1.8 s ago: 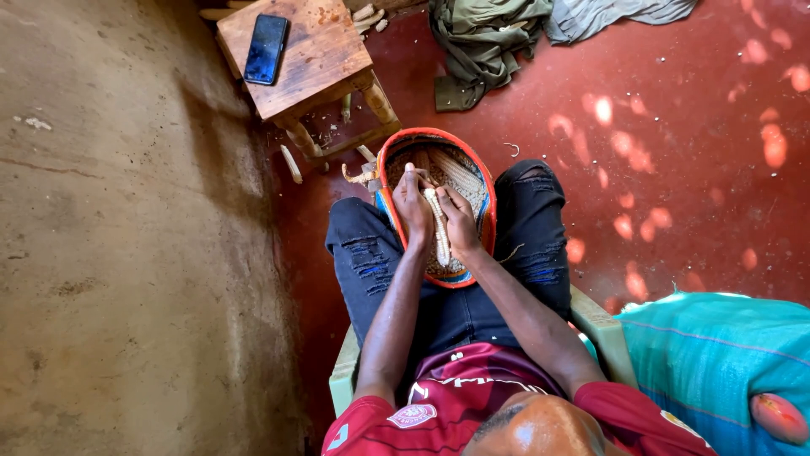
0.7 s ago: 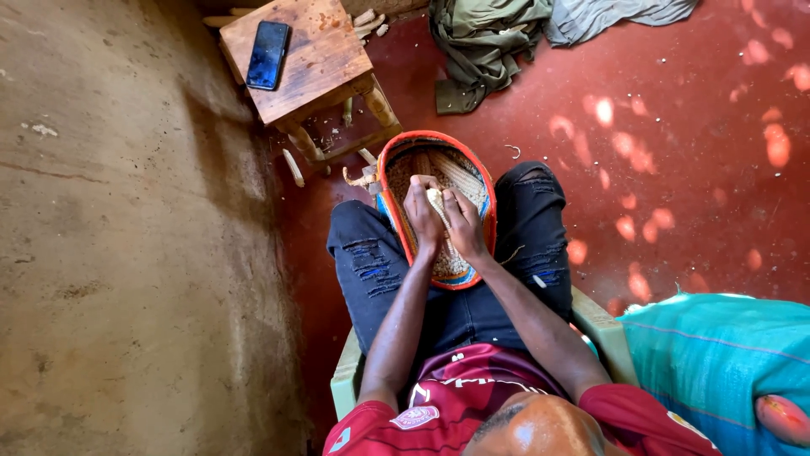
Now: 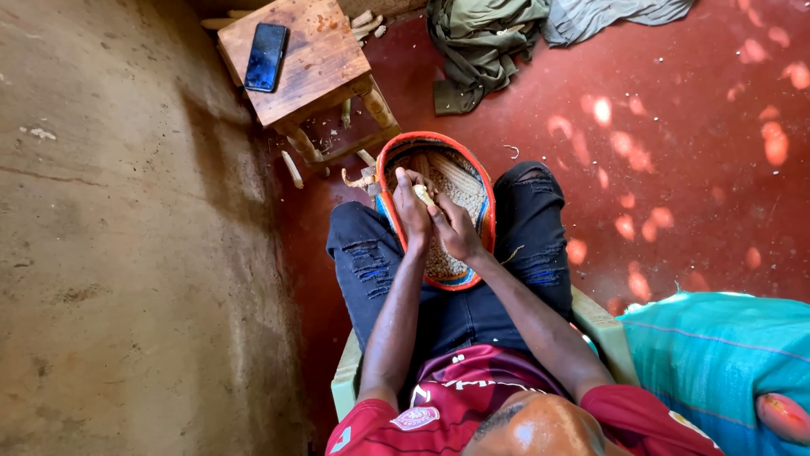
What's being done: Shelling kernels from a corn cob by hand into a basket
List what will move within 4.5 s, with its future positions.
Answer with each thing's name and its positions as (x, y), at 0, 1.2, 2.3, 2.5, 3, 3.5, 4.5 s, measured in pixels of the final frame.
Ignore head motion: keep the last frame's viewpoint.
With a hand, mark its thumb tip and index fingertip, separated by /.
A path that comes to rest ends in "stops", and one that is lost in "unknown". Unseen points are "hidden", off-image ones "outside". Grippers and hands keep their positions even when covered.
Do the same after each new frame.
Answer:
thin, mostly shelled corn cob: (429, 204) (438, 210) (445, 221) (428, 207) (429, 212) (432, 204) (431, 204)
left hand: (401, 170)/(426, 190) (417, 174)/(431, 199) (442, 170)/(450, 204) (386, 161)/(400, 191) (397, 164)/(402, 189) (417, 166)/(427, 159) (436, 184)/(432, 181)
right hand: (435, 206)/(428, 192) (441, 196)/(435, 212) (444, 178)/(439, 200) (440, 187)/(438, 205) (438, 191)/(438, 215) (441, 194)/(428, 198) (433, 228)/(434, 206)

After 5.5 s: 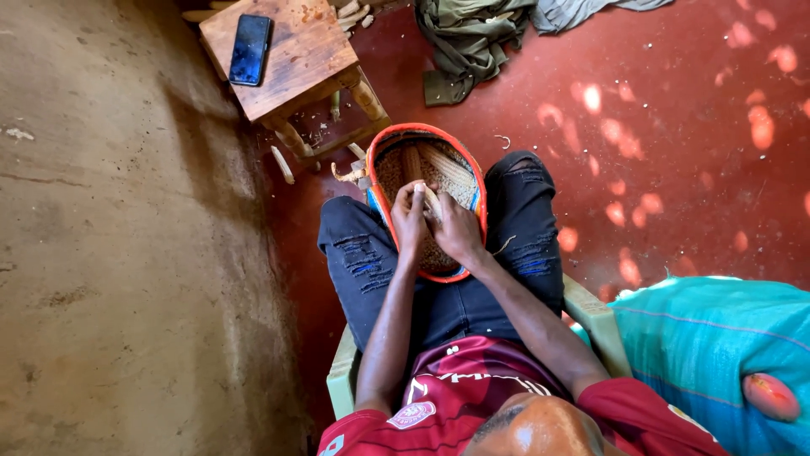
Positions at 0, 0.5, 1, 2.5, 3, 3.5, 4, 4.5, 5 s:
thin, mostly shelled corn cob: (430, 201) (434, 203) (428, 209) (451, 221) (480, 193) (559, 137) hidden hidden hidden
left hand: (420, 187)/(421, 182) (418, 192)/(427, 173) (426, 185)/(421, 186) (429, 216)/(442, 204) (441, 210)/(438, 206) (451, 232)/(433, 214) (433, 239)/(431, 229) (445, 273)/(428, 260) (446, 266)/(431, 253)
right hand: (425, 213)/(437, 202) (423, 211)/(425, 212) (427, 219)/(431, 208) (446, 232)/(453, 217) (488, 210)/(485, 195) (563, 126)/(557, 131) (424, 167)/(421, 157) (445, 243)/(446, 238) (418, 177)/(421, 174)

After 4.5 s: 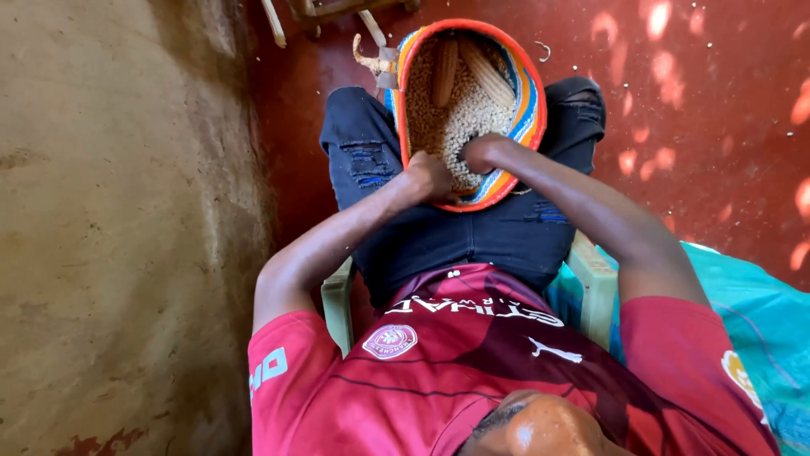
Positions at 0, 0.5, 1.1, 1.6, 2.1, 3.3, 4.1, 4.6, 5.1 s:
full white corn cob: (444, 72) (450, 92) (458, 122) (464, 143) (473, 165) (474, 162) stops
left hand: (461, 202)/(443, 183) (466, 196)/(451, 177) (473, 116)/(460, 84) (465, 108)/(474, 109) (467, 123)/(474, 122) (458, 116)/(470, 101) (469, 123)/(473, 108) (467, 122)/(474, 110) (457, 117)/(470, 106)
right hand: (467, 169)/(468, 162) (450, 78)/(453, 74) (451, 130)/(471, 103) (452, 170)/(457, 158) (459, 179)/(459, 174) (470, 134)/(459, 128) (487, 115)/(474, 121) (473, 131)/(470, 123) (468, 130)/(464, 123)

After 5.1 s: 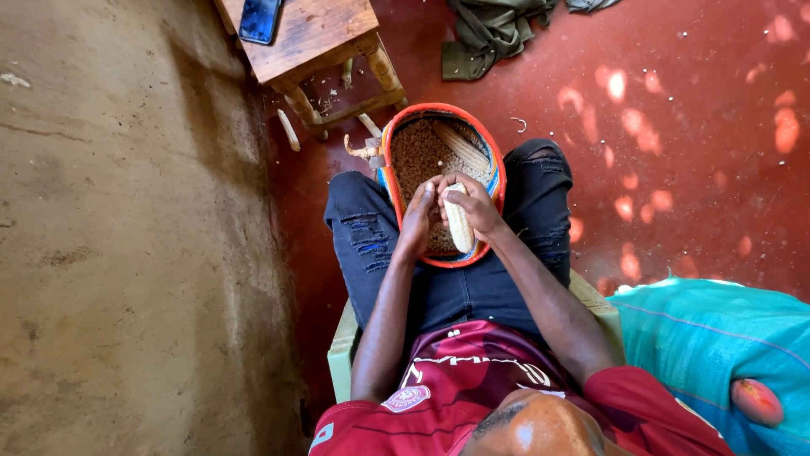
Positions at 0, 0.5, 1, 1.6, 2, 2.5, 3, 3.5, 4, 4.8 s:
full white corn cob: (458, 218) (441, 212) (450, 211) (452, 209) (445, 208) (440, 208) (443, 219) (442, 206) (452, 209) (439, 204)
left hand: (431, 185)/(442, 176) (433, 187)/(440, 181) (441, 183)/(450, 166) (434, 182)/(453, 169) (428, 181)/(444, 167) (438, 191)/(440, 170) (433, 180)/(460, 188) (421, 175)/(427, 161) (426, 178)/(432, 168) (431, 181)/(438, 174)
right hand: (439, 194)/(437, 189) (441, 177)/(450, 154) (444, 199)/(438, 201) (446, 201)/(441, 205) (433, 207)/(435, 204) (431, 216)/(435, 205) (440, 201)/(431, 188) (431, 183)/(425, 171) (436, 181)/(433, 182) (444, 169)/(451, 156)

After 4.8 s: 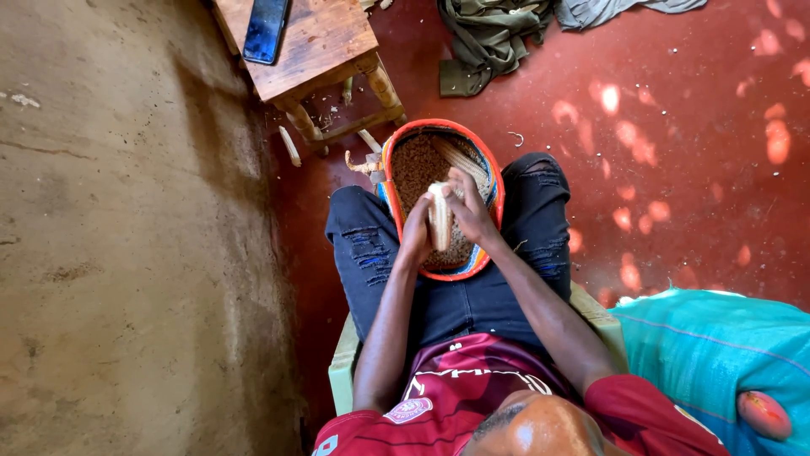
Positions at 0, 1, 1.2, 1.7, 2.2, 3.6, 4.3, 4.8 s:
full white corn cob: (439, 217) (444, 222) (450, 218) (440, 222) (441, 227) (453, 224) (458, 225) (447, 220)
left hand: (431, 195)/(437, 187) (433, 186)/(437, 188) (439, 193)/(442, 181) (430, 193)/(436, 189) (430, 190)/(440, 187) (428, 195)/(437, 186) (446, 202)/(450, 193) (444, 203)/(454, 202)
right hand: (444, 183)/(450, 170) (432, 238)/(436, 217) (444, 233)/(442, 221) (426, 240)/(439, 224) (436, 223)/(437, 218) (439, 201)/(437, 193) (453, 186)/(449, 191) (441, 194)/(444, 182)

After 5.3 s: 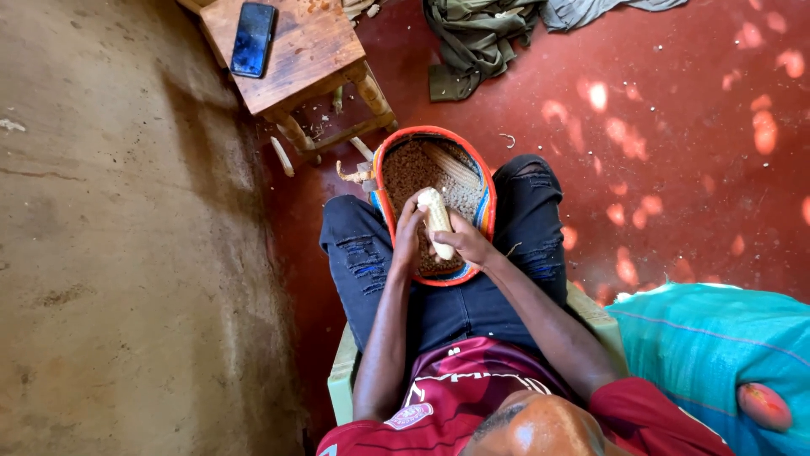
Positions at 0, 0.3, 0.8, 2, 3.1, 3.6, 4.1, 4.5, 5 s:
full white corn cob: (437, 223) (433, 233) (438, 228) (448, 227) (437, 235) (424, 220) (430, 226) (431, 229) (440, 245)
left hand: (422, 207)/(421, 191) (426, 204)/(429, 199) (418, 205)/(430, 190) (432, 217)/(440, 189) (439, 211)/(443, 203) (420, 209)/(417, 189) (426, 203)/(424, 189) (431, 206)/(424, 191) (435, 199)/(450, 208)
right hand: (429, 236)/(428, 214) (421, 246)/(424, 235) (433, 219)/(425, 222) (429, 208)/(429, 203) (437, 195)/(431, 194) (429, 222)/(430, 223) (439, 230)/(435, 225) (434, 229)/(437, 221) (433, 229)/(428, 212)

